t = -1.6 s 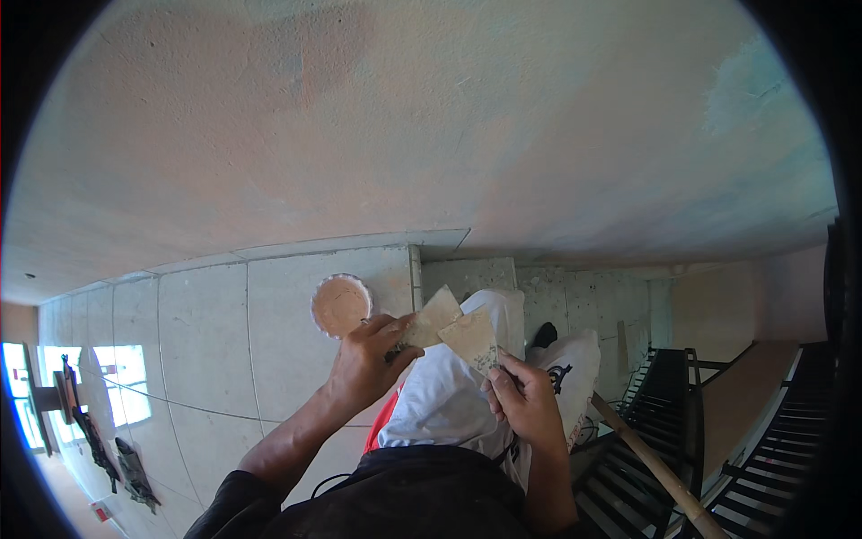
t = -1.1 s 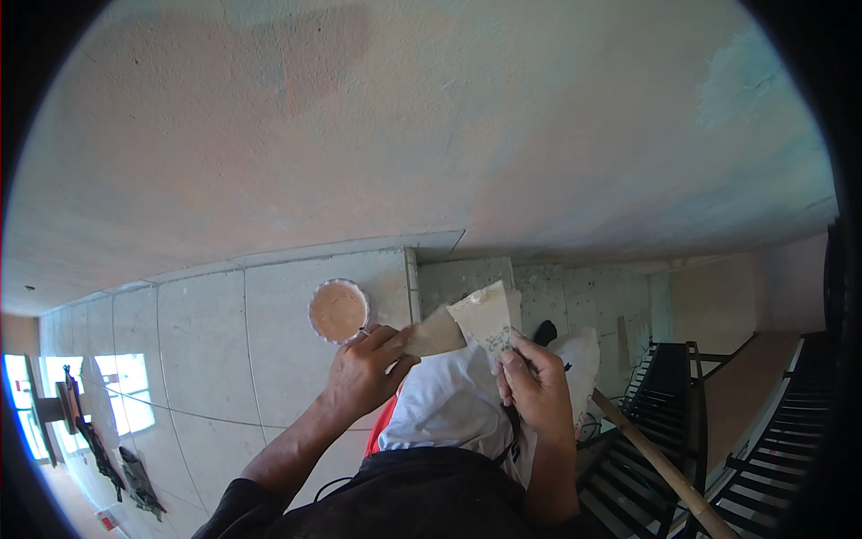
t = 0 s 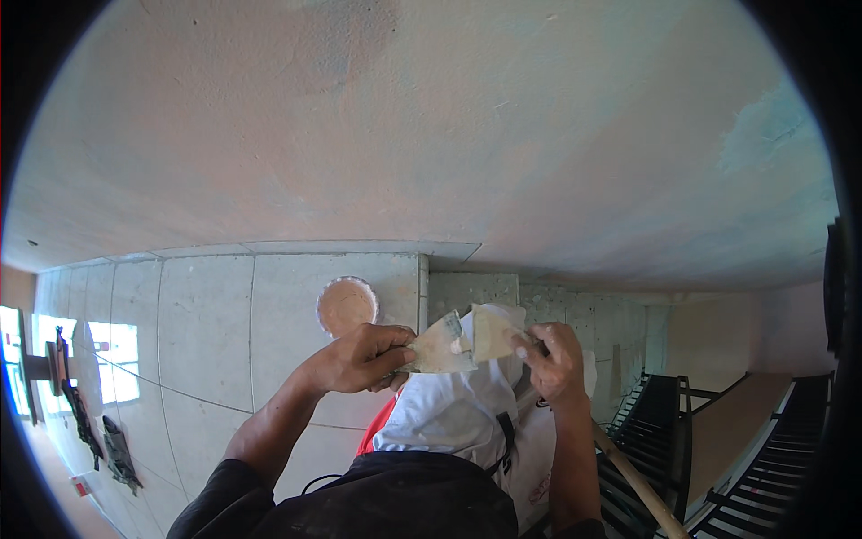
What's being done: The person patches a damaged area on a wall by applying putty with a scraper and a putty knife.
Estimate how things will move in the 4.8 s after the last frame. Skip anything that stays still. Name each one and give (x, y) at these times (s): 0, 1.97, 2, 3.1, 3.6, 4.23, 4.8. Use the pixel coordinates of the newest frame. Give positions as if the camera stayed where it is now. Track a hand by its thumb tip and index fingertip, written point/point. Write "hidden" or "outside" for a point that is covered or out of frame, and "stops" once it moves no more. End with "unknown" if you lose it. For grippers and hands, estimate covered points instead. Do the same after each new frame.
wide metal scraper: (428, 350) outside hidden hidden hidden hidden hidden
putty knife with wooden handle: (509, 336) (761, 240) (765, 223) hidden hidden hidden hidden
left hand: (410, 354)/(404, 372) outside unknown
right hand: (525, 348)/(510, 335) (757, 256)/(745, 227) (764, 238)/(750, 210) unknown

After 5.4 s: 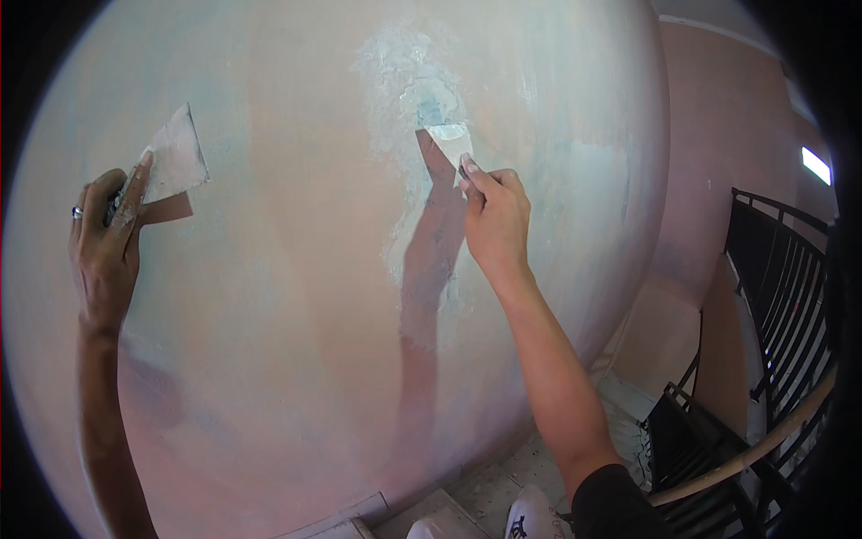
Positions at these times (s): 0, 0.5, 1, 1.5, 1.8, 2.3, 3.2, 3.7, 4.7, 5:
wide metal scraper: (156, 171) (168, 171) stops
putty knife with wooden handle: (462, 162) (436, 213) (469, 165) (463, 187) (458, 179) (468, 174) (479, 160) (447, 191) (443, 235) (478, 173)
left hand: (130, 211)/(147, 163) (139, 210)/(158, 167) (143, 209)/(163, 161) (144, 209)/(164, 166) (143, 209)/(165, 163) (138, 209)/(159, 165) stops
right hand: (471, 188)/(464, 162) (430, 237)/(434, 214) (465, 177)/(471, 170) (456, 200)/(462, 190) (452, 185)/(458, 178) (462, 184)/(467, 180) (477, 170)/(480, 169) (442, 202)/(443, 206) (442, 250)/(442, 244) (477, 186)/(476, 190)

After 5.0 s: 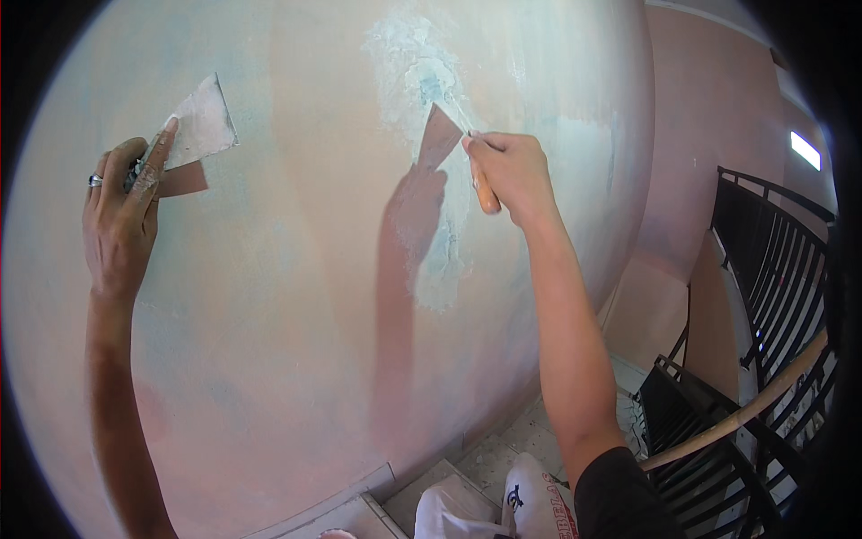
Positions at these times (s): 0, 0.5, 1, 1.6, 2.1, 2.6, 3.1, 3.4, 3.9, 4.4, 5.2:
wide metal scraper: (183, 135) (179, 137) (183, 136) (368, 393) (367, 418) (359, 399) (382, 433) (387, 429) (264, 332) (170, 228) (165, 235)
putty knife with wooden handle: (470, 136) (430, 192) (494, 211) (439, 349) (446, 385) (452, 440) (450, 449) (445, 454) (484, 326) (468, 155) (470, 123)
left hand: (146, 182)/(173, 134) (139, 184)/(167, 135) (146, 180)/(173, 130) (355, 394)/(367, 408) (355, 416)/(362, 430) (346, 418)/(356, 397) (369, 447)/(388, 425) (363, 448)/(385, 424) (235, 363)/(256, 338) (146, 260)/(160, 224) (142, 271)/(152, 233)
right hand: (470, 147)/(468, 152) (434, 202)/(435, 197) (514, 203)/(499, 214) (448, 357)/(437, 345) (473, 380)/(445, 384) (472, 440)/(450, 445) (465, 446)/(446, 453) (464, 451)/(443, 459) (492, 336)/(476, 337) (477, 173)/(479, 151) (491, 132)/(476, 111)

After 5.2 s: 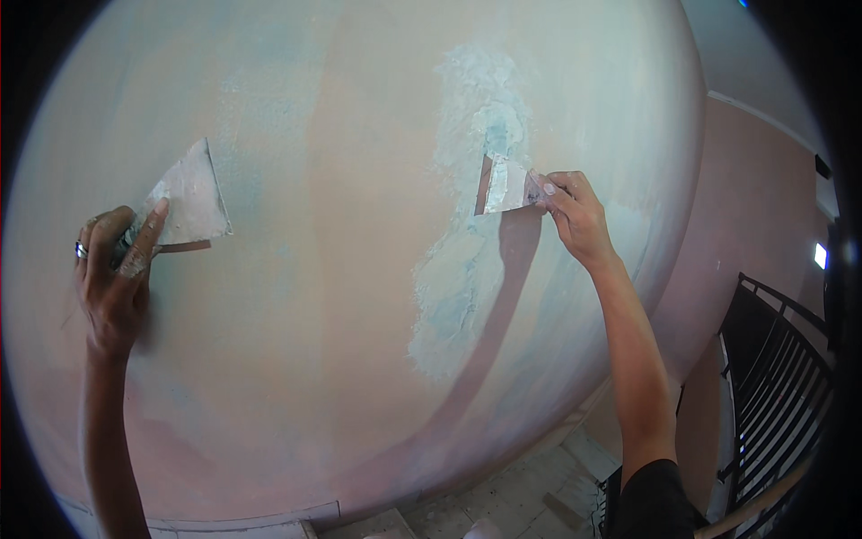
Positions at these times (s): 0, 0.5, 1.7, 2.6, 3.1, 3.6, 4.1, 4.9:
putty knife with wooden handle: (525, 189) (513, 183) (540, 187) (502, 181) (549, 199) (503, 186) (552, 212) (522, 176)
right hand: (544, 203)/(535, 177) (535, 196)/(523, 180) (556, 203)/(547, 188) (526, 197)/(515, 184) (563, 214)/(557, 200) (531, 201)/(516, 188) (566, 228)/(560, 214) (545, 194)/(533, 185)

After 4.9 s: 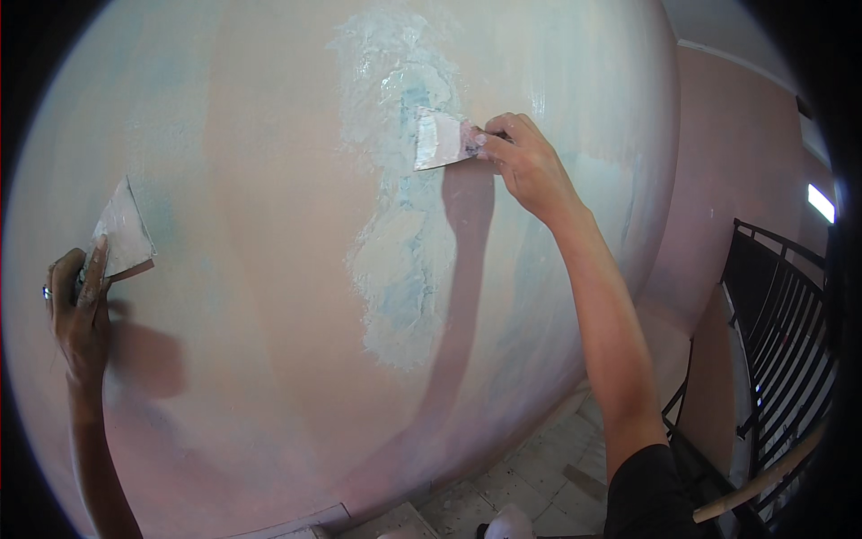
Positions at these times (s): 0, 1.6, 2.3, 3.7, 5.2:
wide metal scraper: (112, 243) (109, 239) (113, 242) (119, 241) (130, 243)
putty knife with wooden handle: (463, 139) (497, 186) (453, 143) (469, 181) (465, 189)
right hand: (493, 153)/(477, 145) (518, 203)/(508, 189) (475, 164)/(468, 150) (478, 199)/(480, 187) (472, 214)/(473, 200)

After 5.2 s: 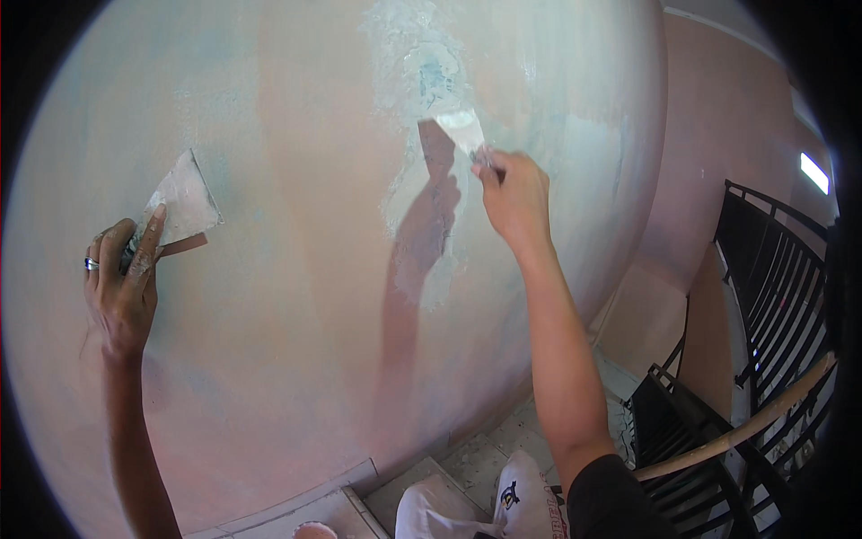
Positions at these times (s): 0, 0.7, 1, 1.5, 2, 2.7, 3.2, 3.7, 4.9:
wide metal scraper: (168, 216) (167, 214) (165, 214) (167, 213) (158, 209) (195, 398) hidden hidden hidden
putty knife with wooden handle: (475, 150) (467, 177) (482, 143) (486, 213) (472, 251) (439, 340) (432, 374) (449, 444) (483, 442)
left hand: (148, 246)/(157, 211) (145, 247)/(153, 210) (142, 249)/(151, 213) (142, 246)/(151, 212) (141, 246)/(150, 212) (190, 421)/(187, 395) outside (267, 538)/outside outside
right hand: (483, 170)/(483, 158) (477, 195)/(476, 184) (490, 161)/(488, 152) (486, 227)/(488, 216) (474, 266)/(478, 251) (442, 353)/(445, 340) (428, 384)/(435, 379) (453, 447)/(445, 450) (486, 444)/(478, 447)

